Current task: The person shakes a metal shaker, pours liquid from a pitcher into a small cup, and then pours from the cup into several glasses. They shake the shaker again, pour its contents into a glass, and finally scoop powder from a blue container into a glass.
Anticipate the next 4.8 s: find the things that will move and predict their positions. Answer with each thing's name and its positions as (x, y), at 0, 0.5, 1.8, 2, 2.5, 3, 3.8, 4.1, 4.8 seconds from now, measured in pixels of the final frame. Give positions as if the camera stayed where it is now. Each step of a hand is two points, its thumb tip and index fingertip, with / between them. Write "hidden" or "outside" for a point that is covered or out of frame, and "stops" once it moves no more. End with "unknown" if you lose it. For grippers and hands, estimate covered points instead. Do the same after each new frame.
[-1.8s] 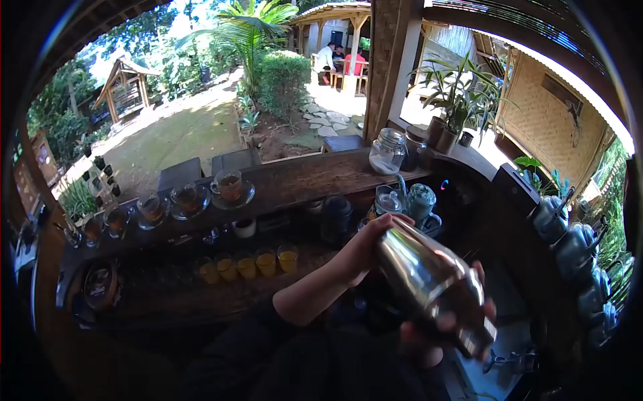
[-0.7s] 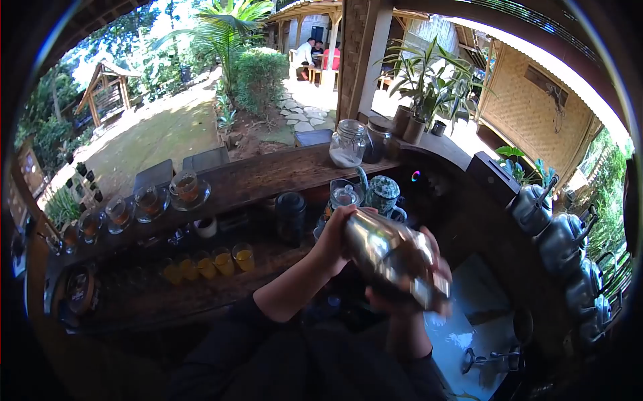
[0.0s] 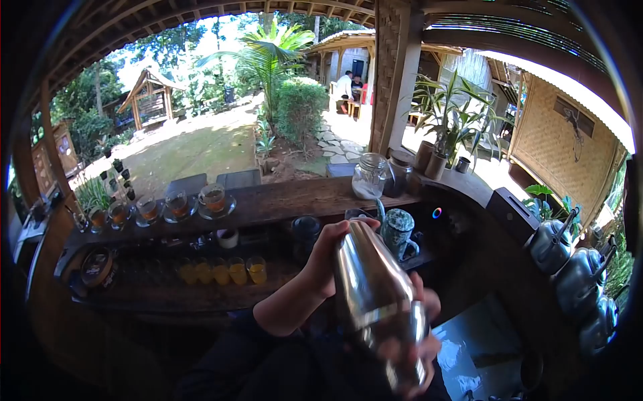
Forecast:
stainless steel cocktail shaker: (380, 299) (333, 291) (324, 272) (312, 305) (405, 303) (392, 259) (201, 291) (145, 264) (102, 281)
left hand: (343, 221)/(378, 226) (302, 206)/(338, 215) (320, 222)/(351, 236) (318, 208)/(363, 229) (395, 222)/(427, 238) (375, 210)/(401, 222) (190, 211)/(226, 212) (137, 229)/(152, 217) (109, 254)/(122, 244)
right hand: (360, 338)/(412, 352) (297, 331)/(349, 370) (285, 294)/(305, 315) (285, 338)/(277, 384) (375, 342)/(405, 385) (362, 287)/(404, 302) (209, 340)/(203, 377) (148, 309)/(126, 301) (106, 304)/(87, 299)

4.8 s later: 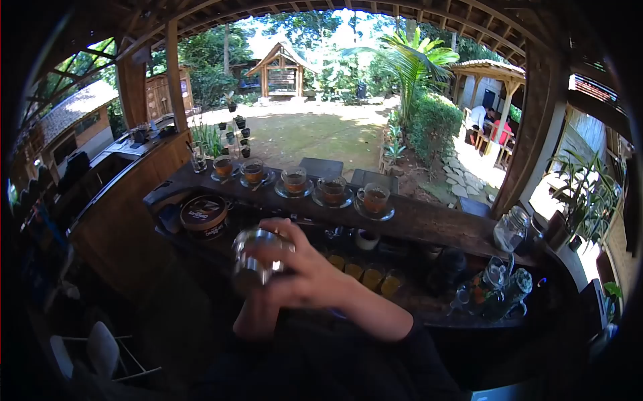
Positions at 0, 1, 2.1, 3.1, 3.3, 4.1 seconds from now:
stainless steel cocktail shaker: (259, 260) (257, 287) (234, 267) (240, 243) (224, 266) (209, 267)
left hand: (266, 225)/(293, 222) (244, 249)/(256, 238) (215, 252)/(240, 238) (231, 223)/(250, 218) (225, 214)/(246, 211) (216, 209)/(236, 209)
right hand: (267, 294)/(250, 290) (265, 332)/(256, 335) (238, 316)/(234, 284) (223, 279)/(217, 265) (224, 306)/(205, 314) (210, 299)/(189, 296)

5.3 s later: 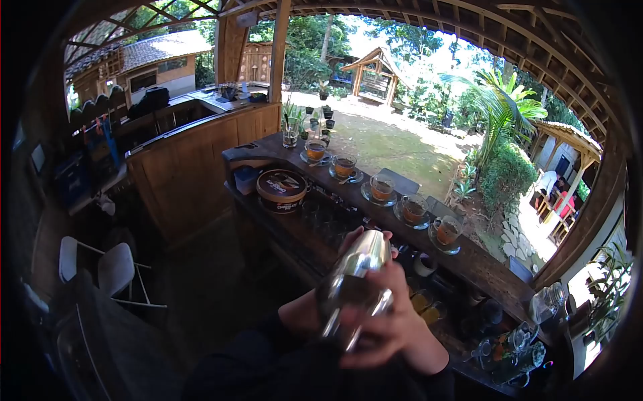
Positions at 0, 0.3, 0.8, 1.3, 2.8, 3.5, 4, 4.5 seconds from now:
stainless steel cocktail shaker: (356, 287) (390, 263) (402, 268) (386, 288) (561, 376) hidden hidden (579, 365)
left hand: (355, 228)/(389, 238) (366, 244)/(393, 244) (378, 243)/(404, 243) (391, 235)/(416, 237) (576, 297)/(575, 328) unknown
right hand: (343, 332)/(349, 347) (369, 308)/(404, 289) (393, 306)/(421, 292) (376, 331)/(385, 345) unknown

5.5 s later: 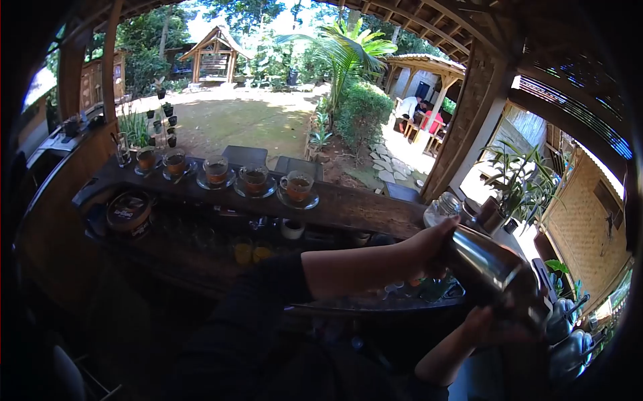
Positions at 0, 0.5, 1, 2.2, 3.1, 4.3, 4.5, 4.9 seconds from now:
stainless steel cocktail shaker: (494, 276) (469, 285) (465, 303) (507, 261) (478, 252) (500, 259) (512, 314) (520, 320)
left hand: (463, 216)/(469, 249) (436, 194)/(452, 231) (460, 189)/(480, 227) (481, 198)/(484, 221) (435, 207)/(437, 234) (462, 208)/(468, 232) (497, 229)/(506, 234) (492, 261)/(502, 258)
right hand: (494, 282)/(544, 281) (461, 278)/(518, 290) (462, 256)/(507, 269) (495, 281)/(521, 284) (490, 281)/(523, 277) (487, 281)/(535, 315) (463, 319)/(503, 289) (486, 342)/(528, 298)

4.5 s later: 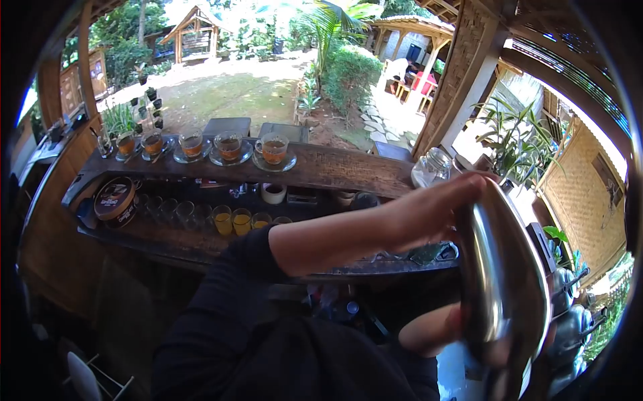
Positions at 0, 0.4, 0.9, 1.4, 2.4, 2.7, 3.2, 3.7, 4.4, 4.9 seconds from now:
stainless steel cocktail shaker: (504, 286) (514, 293) (521, 307) (506, 322) (460, 261) (472, 328) (508, 324) (515, 274) (415, 242) (190, 268)
left hand: (480, 176)/(494, 186) (479, 219)/(492, 217) (504, 235)/(521, 214) (495, 245)/(517, 221) (407, 189)/(424, 199) (444, 232)/(471, 215) (497, 247)/(514, 235) (475, 211)/(481, 202) (360, 173)/(404, 181) (168, 187)/(220, 172)
right hand: (449, 287)/(493, 254) (473, 318)/(524, 267) (497, 293)/(559, 283) (471, 311)/(549, 285) (412, 269)/(517, 286) (428, 330)/(527, 325) (456, 340)/(528, 323) (496, 298)/(553, 283) (393, 285)/(438, 246) (210, 324)/(192, 367)

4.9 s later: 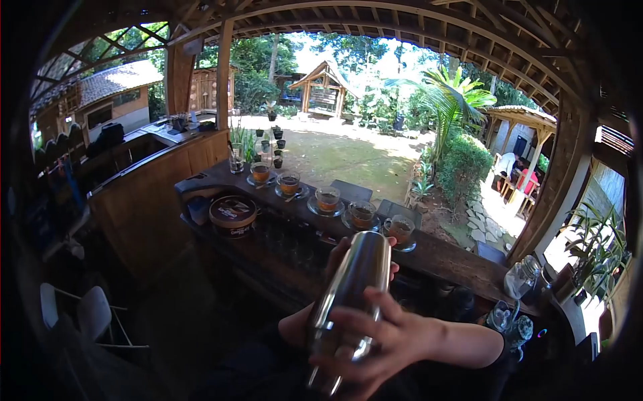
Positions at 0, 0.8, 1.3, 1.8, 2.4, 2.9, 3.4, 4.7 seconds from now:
stainless steel cocktail shaker: (351, 306) (271, 236) (269, 264) (283, 301) (354, 308) (373, 299) (388, 272) (298, 243)
left hand: (341, 238)/(391, 243) (276, 206)/(304, 211) (262, 202)/(312, 205) (286, 234)/(322, 236) (321, 255)/(362, 253) (350, 276)/(379, 269) (367, 278)/(383, 272) (298, 233)/(317, 226)
right hand: (348, 351)/(330, 376) (272, 264)/(255, 250) (271, 305)/(250, 323) (298, 360)/(291, 387) (366, 362)/(384, 376) (387, 345)/(407, 351) (387, 317)/(416, 285) (298, 287)/(299, 274)

